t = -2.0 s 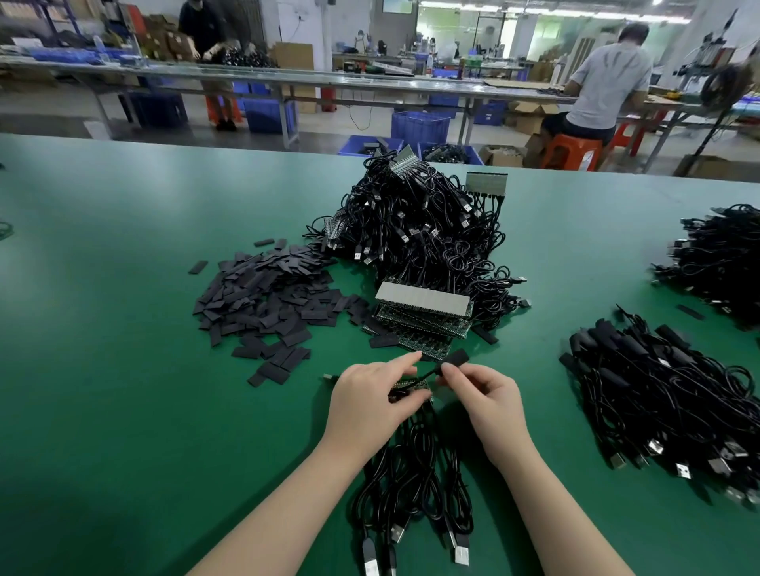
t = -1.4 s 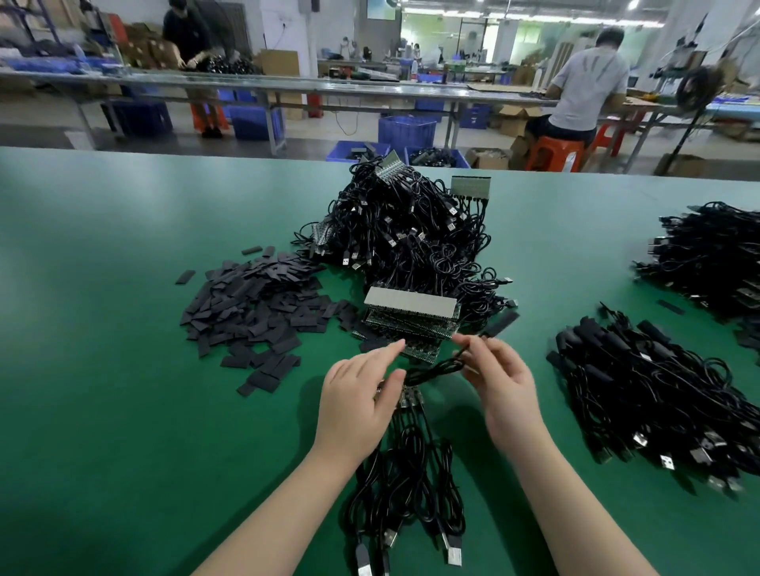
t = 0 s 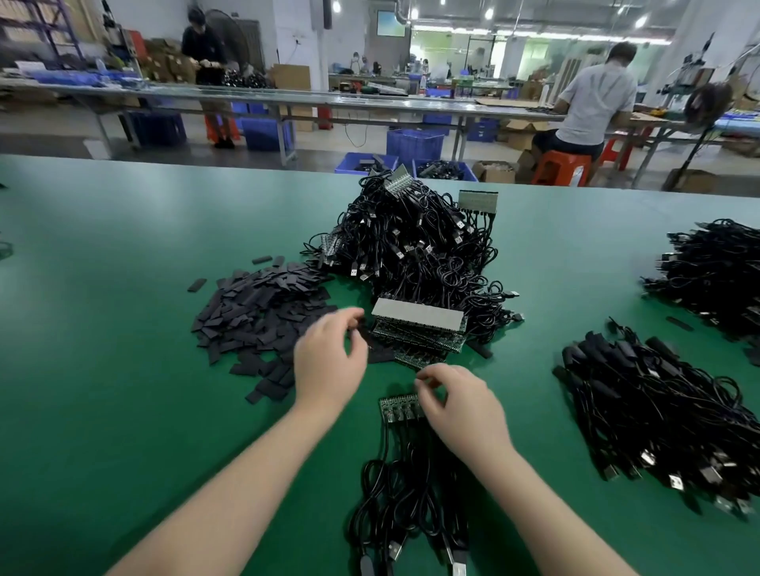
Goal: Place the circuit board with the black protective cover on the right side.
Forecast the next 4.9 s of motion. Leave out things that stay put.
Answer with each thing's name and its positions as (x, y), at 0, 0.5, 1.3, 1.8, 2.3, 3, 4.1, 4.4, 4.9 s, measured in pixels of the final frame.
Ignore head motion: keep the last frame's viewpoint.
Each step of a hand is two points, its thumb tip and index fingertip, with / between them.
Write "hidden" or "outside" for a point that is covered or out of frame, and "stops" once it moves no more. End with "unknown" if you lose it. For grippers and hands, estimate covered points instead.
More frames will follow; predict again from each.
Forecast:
black USB cable with small circuit board: hidden hidden hidden hidden hidden (498, 438) (348, 397) stops
left hand: (355, 331)/(362, 309) (261, 321)/(260, 309) (417, 383)/(415, 371) (427, 398)/(422, 368) (433, 397)/(415, 368) (435, 405)/(421, 356) (266, 308)/(281, 300) (267, 302)/(279, 303) (365, 337)/(374, 322)
right hand: (417, 381)/(415, 377) (404, 393)/(416, 389) (436, 388)/(438, 373) (425, 390)/(426, 382) (425, 389)/(427, 392) (525, 337)/(524, 344) (412, 397)/(416, 400) (412, 396)/(416, 400) (411, 395)/(416, 389)

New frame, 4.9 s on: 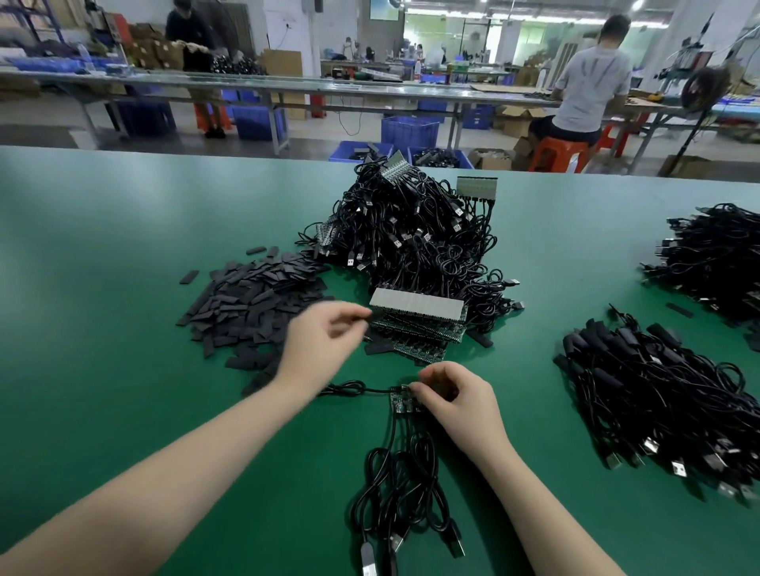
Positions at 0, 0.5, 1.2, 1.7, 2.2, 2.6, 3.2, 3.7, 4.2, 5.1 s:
black protective sleeve: (367, 317) (443, 369) (456, 377) (456, 370) (440, 387) (439, 387) (434, 381) (446, 376) stops
left hand: (364, 327)/(373, 313) (419, 382)/(418, 359) (403, 371)/(408, 357) (401, 377)/(398, 380) (413, 389)/(420, 369) (426, 397)/(426, 378) (413, 391)/(418, 375) (418, 383)/(408, 398) (403, 370)/(407, 361) (407, 377)/(416, 362)
right hand: (412, 385)/(416, 379) (450, 366)/(448, 358) (462, 366)/(455, 351) (448, 373)/(458, 345) (428, 390)/(430, 371) (427, 388)/(431, 368) (419, 393)/(419, 374) (432, 380)/(434, 382) (433, 378)/(434, 377) (434, 376)/(434, 374)

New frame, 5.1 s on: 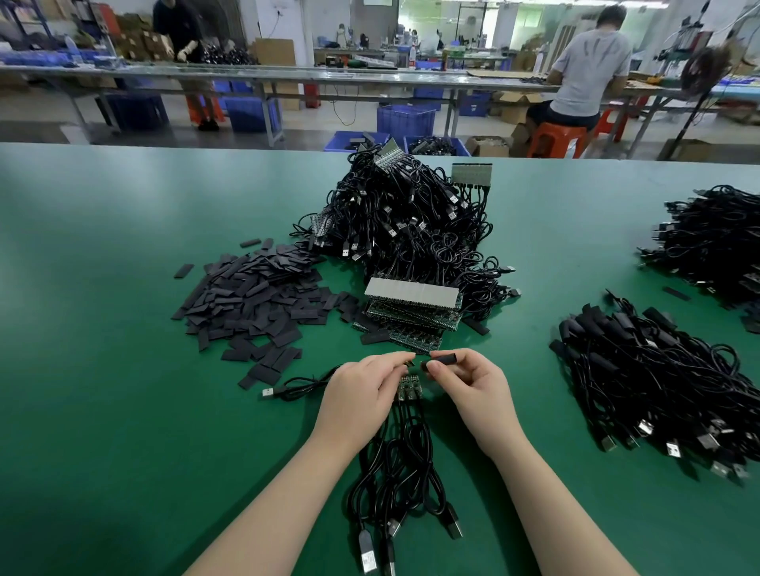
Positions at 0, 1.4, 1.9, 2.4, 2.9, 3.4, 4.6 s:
left hand: (402, 366)/(412, 350) (414, 378)/(413, 363) (414, 379)/(414, 366) (415, 378)/(414, 366) (414, 377)/(415, 365) (413, 376)/(414, 364) (413, 379)/(411, 358)
right hand: (429, 364)/(429, 362) (431, 366)/(429, 362) (422, 373)/(424, 367) stops

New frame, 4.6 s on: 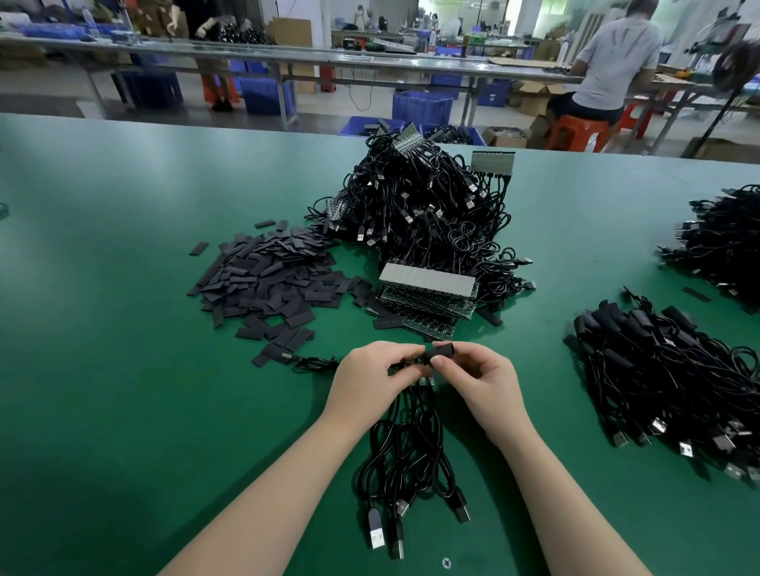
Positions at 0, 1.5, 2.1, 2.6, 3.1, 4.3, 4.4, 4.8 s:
black USB cable with small circuit board: (355, 363) (369, 364) (374, 365) (374, 364) (373, 365) (434, 351) (471, 340) (683, 340)
black protective sleeve: (441, 352) (452, 349) (450, 353) (438, 341) (434, 346) (504, 323) (558, 305) hidden
left hand: (425, 366)/(424, 345) (423, 366)/(422, 353) (424, 364)/(427, 353) (423, 358)/(420, 344) (422, 364)/(418, 347) (424, 354)/(425, 343) (418, 344)/(417, 323) (446, 380)/(456, 383)
right hand: (433, 361)/(433, 349) (438, 354)/(441, 348) (426, 360)/(426, 359) (441, 349)/(449, 322) (435, 359)/(441, 326) (450, 344)/(438, 347) (505, 318)/(488, 318) (711, 255)/(716, 280)

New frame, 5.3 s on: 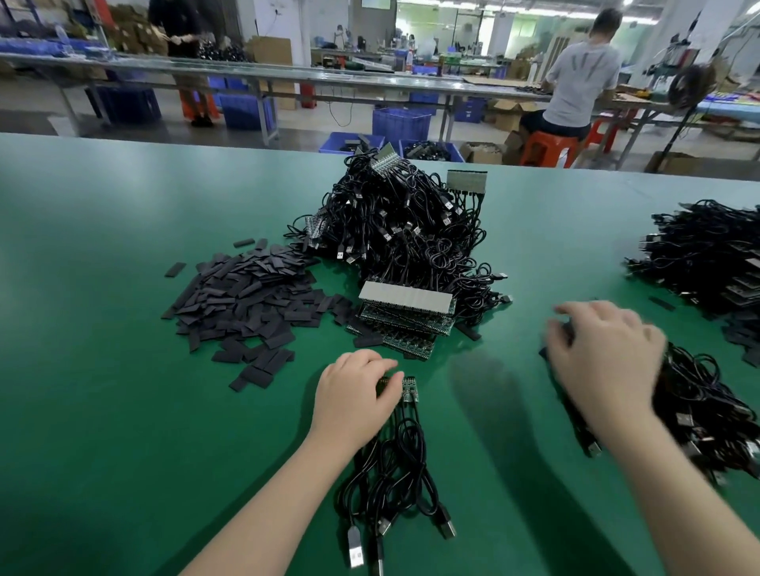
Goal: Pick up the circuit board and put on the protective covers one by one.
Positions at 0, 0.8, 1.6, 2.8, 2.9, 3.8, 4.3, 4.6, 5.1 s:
black USB cable with small circuit board: hidden hidden hidden (330, 365) (337, 381) (330, 385) (329, 384) (313, 374) (313, 374)
black protective sleeve: hidden hidden hidden hidden hidden (297, 319) (340, 303) (422, 363) (438, 360)
left hand: (400, 372)/(400, 375) (403, 384)/(399, 374) (401, 387)/(393, 389) (277, 352)/(281, 328) (242, 341)/(248, 320) (303, 317)/(299, 309) (329, 297)/(331, 294) (408, 359)/(415, 354) (418, 384)/(413, 354)
right hand: (556, 324)/(563, 317) (400, 376)/(403, 370) (402, 380)/(406, 387) (411, 339)/(417, 342) (406, 371)/(414, 374) (389, 397)/(397, 395) (389, 388)/(395, 381) (411, 363)/(406, 364) (434, 357)/(441, 367)

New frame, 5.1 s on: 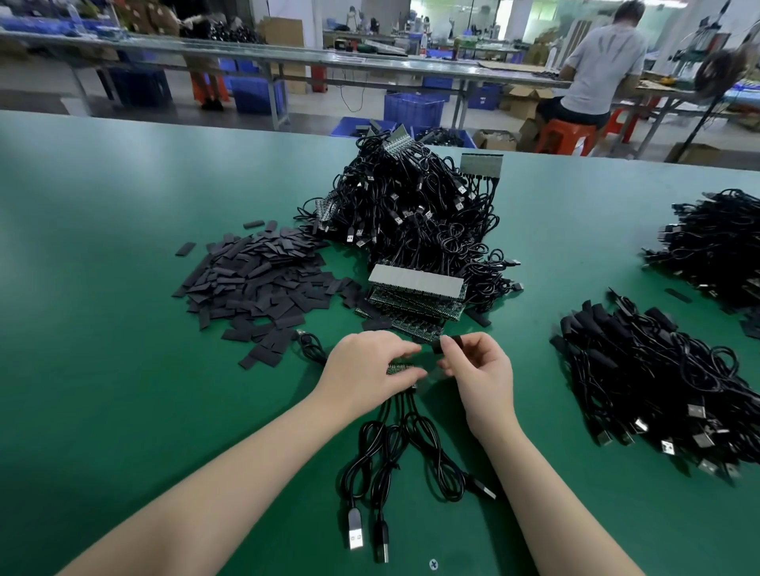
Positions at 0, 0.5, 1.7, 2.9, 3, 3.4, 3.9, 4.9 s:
black USB cable with small circuit board: (321, 354) (329, 353) (330, 357) stops
black protective sleeve: (446, 344) (443, 349) (430, 357) (439, 345) (437, 347) (428, 351) (420, 356) (418, 357)
left hand: (426, 367)/(422, 338) (414, 352)/(412, 349) (413, 367)/(414, 343) (409, 358)/(412, 341) (408, 358)/(411, 340) (408, 359)/(413, 342) (407, 368)/(413, 342) (408, 369)/(411, 346)
right hand: (442, 341)/(450, 351) (439, 346)/(442, 334) (412, 358)/(415, 346) (434, 349)/(433, 352) (432, 351)/(431, 353) (424, 354)/(423, 349) (414, 362)/(414, 355) (412, 364)/(412, 356)

